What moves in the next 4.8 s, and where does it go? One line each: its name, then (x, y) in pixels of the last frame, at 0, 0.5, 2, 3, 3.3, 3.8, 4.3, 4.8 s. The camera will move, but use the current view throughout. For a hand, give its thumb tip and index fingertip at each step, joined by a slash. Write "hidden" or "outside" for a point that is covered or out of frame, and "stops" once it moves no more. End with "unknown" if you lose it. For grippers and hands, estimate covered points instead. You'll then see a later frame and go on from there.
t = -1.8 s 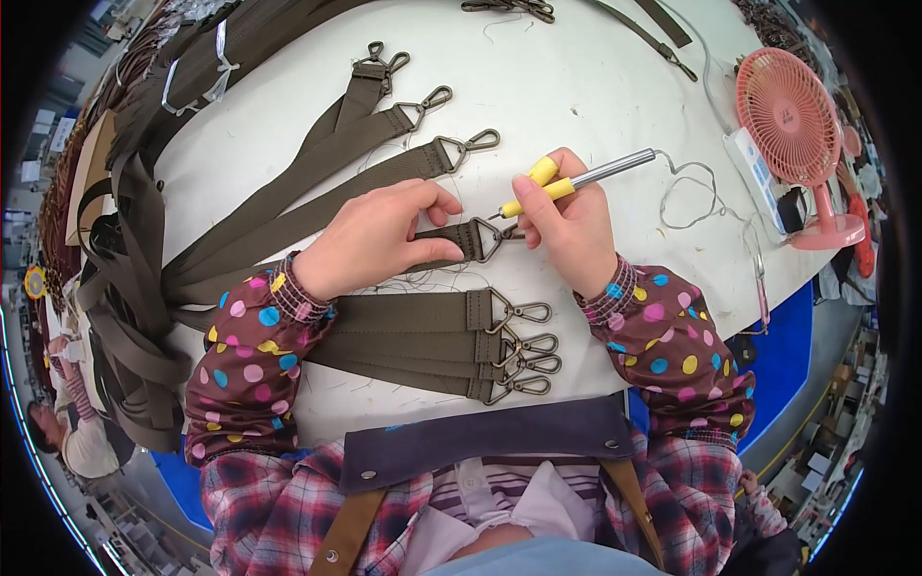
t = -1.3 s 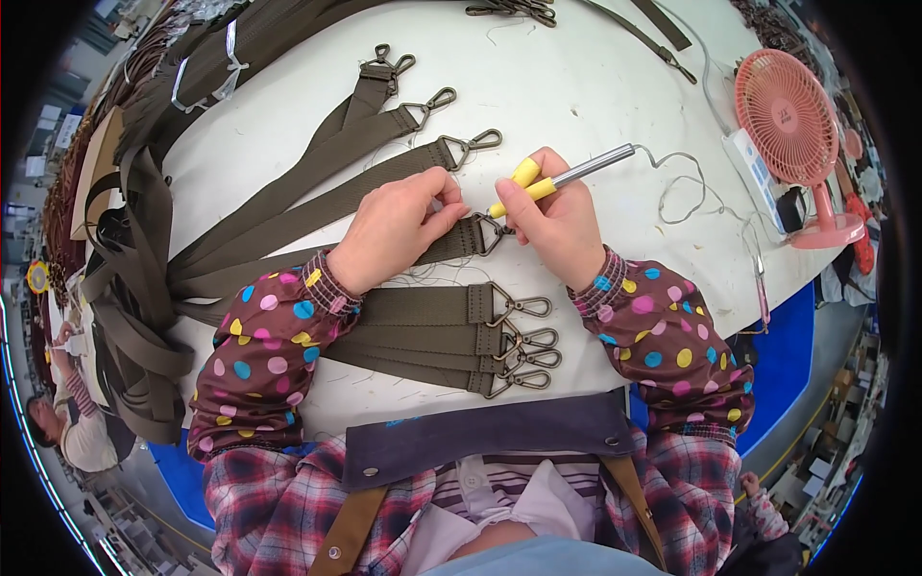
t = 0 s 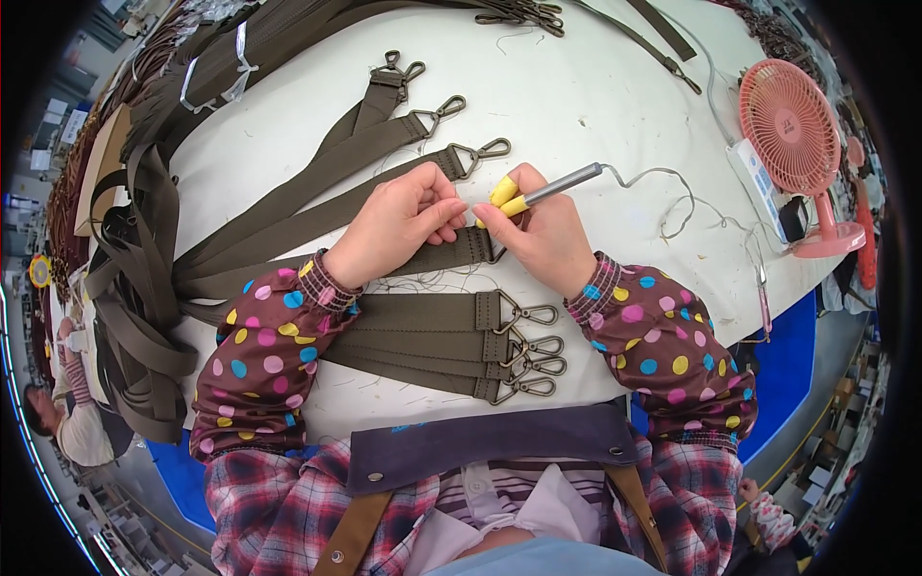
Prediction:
yellow and silver thread burner pen: (539, 194) (573, 183) (544, 194) (548, 196) (543, 199) (536, 201) (555, 196) (549, 199)
left hand: (458, 201)/(448, 207) (472, 251)/(469, 224) (466, 213)/(446, 213) (454, 258)/(443, 237) (448, 236)/(432, 234) (450, 231)/(432, 229) (453, 240)/(455, 220) (469, 236)/(461, 224)
right hand: (476, 208)/(503, 203) (508, 184)/(528, 191) (482, 206)/(513, 202) (482, 212)/(502, 208) (477, 218)/(501, 213) (474, 222)/(500, 212) (489, 212)/(511, 207) (485, 216)/(510, 212)

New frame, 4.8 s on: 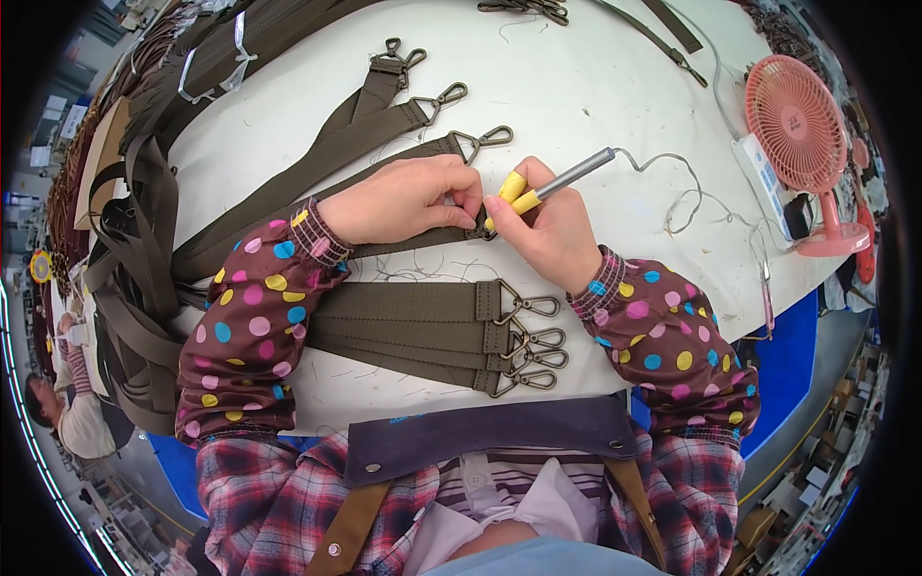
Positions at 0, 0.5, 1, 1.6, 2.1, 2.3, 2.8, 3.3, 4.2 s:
yellow and silver thread burner pen: (552, 187) (548, 186) (546, 176) (541, 177) (555, 171) (551, 173) (546, 173) (546, 213) (540, 199)
olive webbing strap with snap hook: (461, 230) (459, 231) (456, 228) (457, 228) (458, 228) (460, 228) (460, 227) (457, 226) (453, 294)
olive webbing strap with snap hook: (435, 150) (435, 150) (435, 150) (435, 150) (435, 150) (435, 150) (435, 150) (435, 150) (442, 204)
left hand: (470, 224)/(461, 212) (469, 224)/(460, 211) (459, 200)/(445, 197) (460, 199)/(446, 196) (448, 213)/(442, 203) (459, 200)/(449, 196) (458, 199)/(448, 196) (472, 244)/(449, 205) (435, 228)/(428, 185)
right hand: (485, 204)/(512, 200) (488, 204)/(508, 201) (479, 187)/(509, 184) (476, 189)/(501, 185) (488, 179)/(513, 181) (486, 180)/(513, 183) (483, 182)/(508, 183) (497, 191)/(504, 180) (505, 194)/(501, 166)

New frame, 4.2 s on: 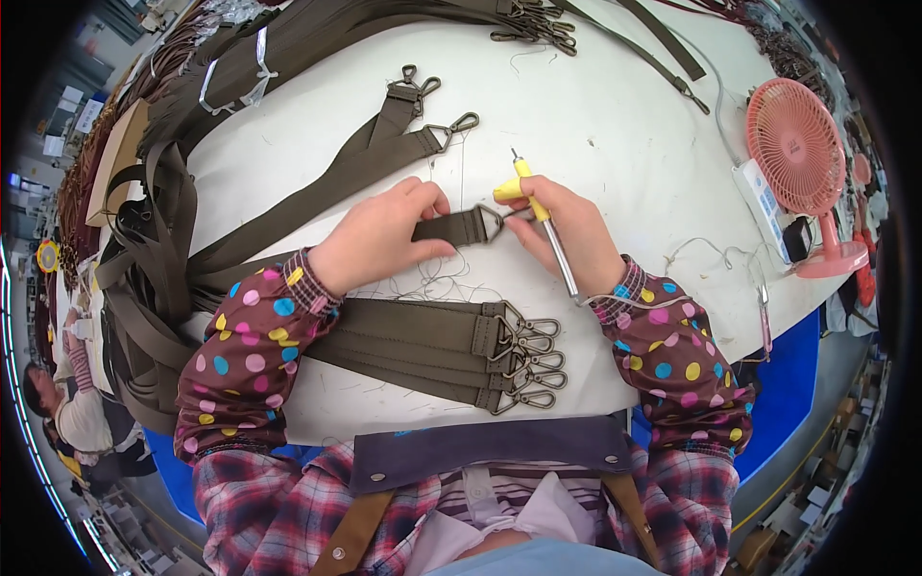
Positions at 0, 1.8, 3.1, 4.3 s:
yellow and silver thread burner pen: (549, 228) (561, 234) (549, 205) (525, 176)
olive webbing strap with snap hook: (455, 229) (457, 237) (468, 236) (433, 233)
left hand: (447, 252)/(442, 210) (413, 266)/(417, 234) (462, 237)/(449, 230) (417, 449)/(425, 430)
right hand: (515, 222)/(512, 195) (531, 213)/(530, 200) (493, 224)/(514, 219) (486, 198)/(502, 200)

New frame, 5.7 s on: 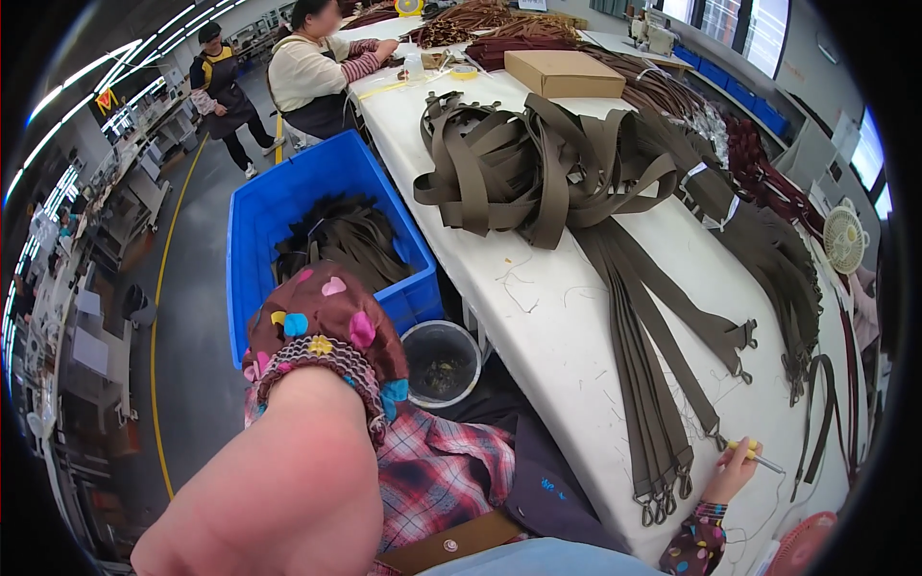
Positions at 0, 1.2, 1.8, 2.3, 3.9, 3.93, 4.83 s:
yellow and silver thread burner pen: (756, 458) (738, 456) (732, 450) (730, 449) (736, 443) stops
olive webbing strap with snap hook: (705, 412) (678, 417) stops
left hand: outside (700, 416)/(711, 420) (697, 421)/(700, 419) (698, 423)/(703, 417) (707, 413)/(710, 405) (707, 413)/(710, 405) (707, 405)/(707, 393)
right hand: (748, 439)/(743, 442) (724, 433)/(723, 441) (714, 430)/(718, 436) (712, 428)/(716, 437) (722, 420)/(726, 431) stops

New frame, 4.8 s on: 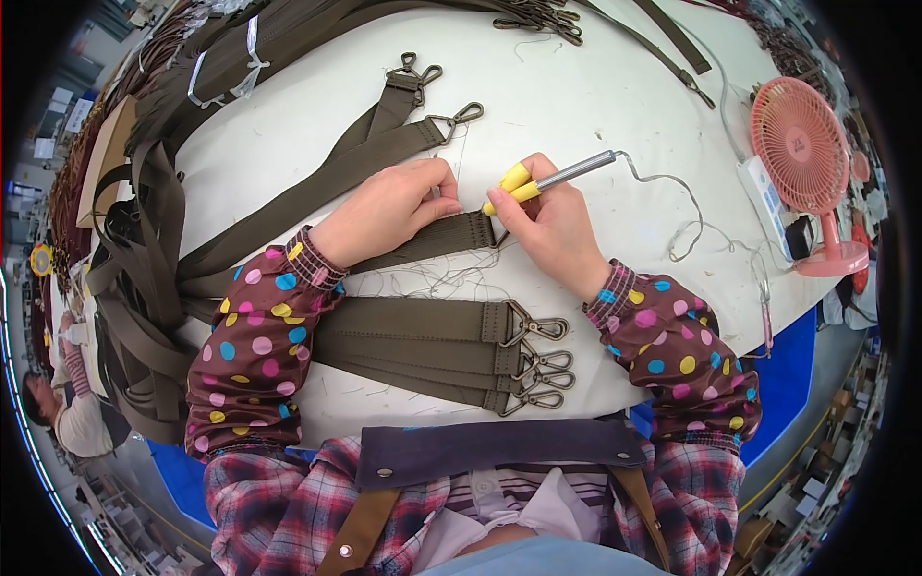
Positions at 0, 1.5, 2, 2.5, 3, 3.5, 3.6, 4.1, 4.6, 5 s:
yellow and silver thread burner pen: (549, 181) (578, 190) (552, 203) (546, 206) (551, 203) (557, 200) (556, 199) (553, 201) (556, 199) (547, 191)
left hand: (456, 209)/(440, 199) (443, 250)/(443, 221) (452, 245)/(444, 230) (453, 229)/(439, 226) (457, 228)/(443, 225) (459, 238)/(462, 224) (473, 242)/(470, 229) (476, 236)/(468, 226) (473, 218)/(465, 209) (468, 209)/(456, 207)
right hand: (490, 195)/(515, 192) (511, 194)/(527, 191) (491, 222)/(510, 215) (486, 226)/(507, 217) unknown

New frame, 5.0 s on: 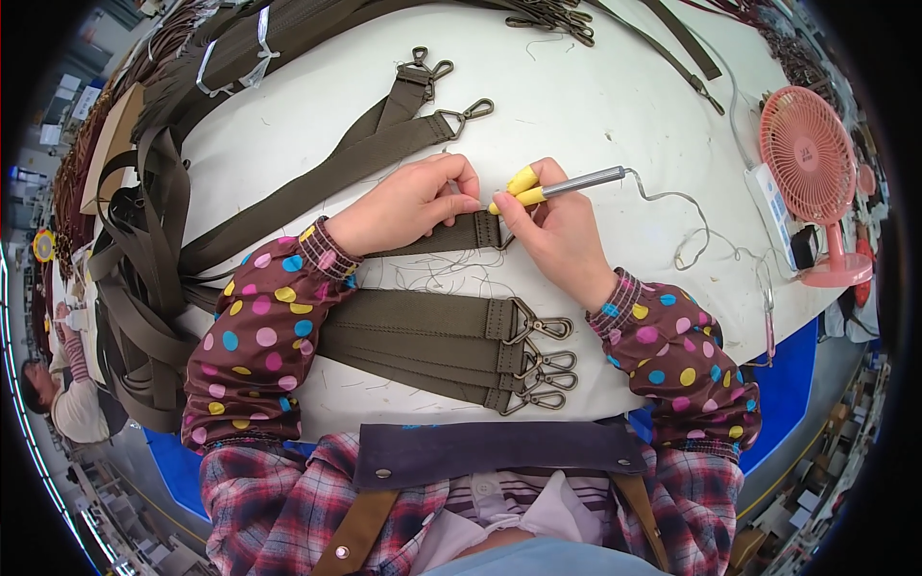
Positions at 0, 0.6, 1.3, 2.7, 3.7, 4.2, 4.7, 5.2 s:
yellow and silver thread burner pen: (556, 189) (561, 187) (582, 187) (561, 186) (571, 220) (569, 209) (552, 208) (537, 236)
olive webbing strap with snap hook: (467, 232) (469, 230) (465, 233) (466, 232) (464, 279) stops
olive webbing strap with snap hook: (422, 132) (422, 132) (422, 132) (422, 132) (422, 132) (447, 223) (443, 224) (446, 238)
olive webbing strap with snap hook: (405, 95) (405, 95) (405, 95) (405, 95) (405, 95) (405, 95) (415, 106) (435, 134)
olive webbing strap with snap hook: (367, 122) (367, 122) (367, 122) (367, 122) (367, 122) (385, 115) (404, 107) (424, 100)
left hand: (476, 204)/(464, 202) (476, 198)/(467, 194) (491, 202)/(476, 192) (479, 197)/(461, 187) (438, 175)/(434, 151) (449, 233)/(441, 213) (399, 104)/(372, 99) (425, 149)/(430, 129)
right hand: (498, 198)/(521, 195) (500, 195)/(523, 192) (518, 189)/(538, 189) (502, 195)/(528, 192) (529, 202)/(527, 190) (527, 210)/(529, 174) (518, 214)/(516, 177) (497, 242)/(508, 222)

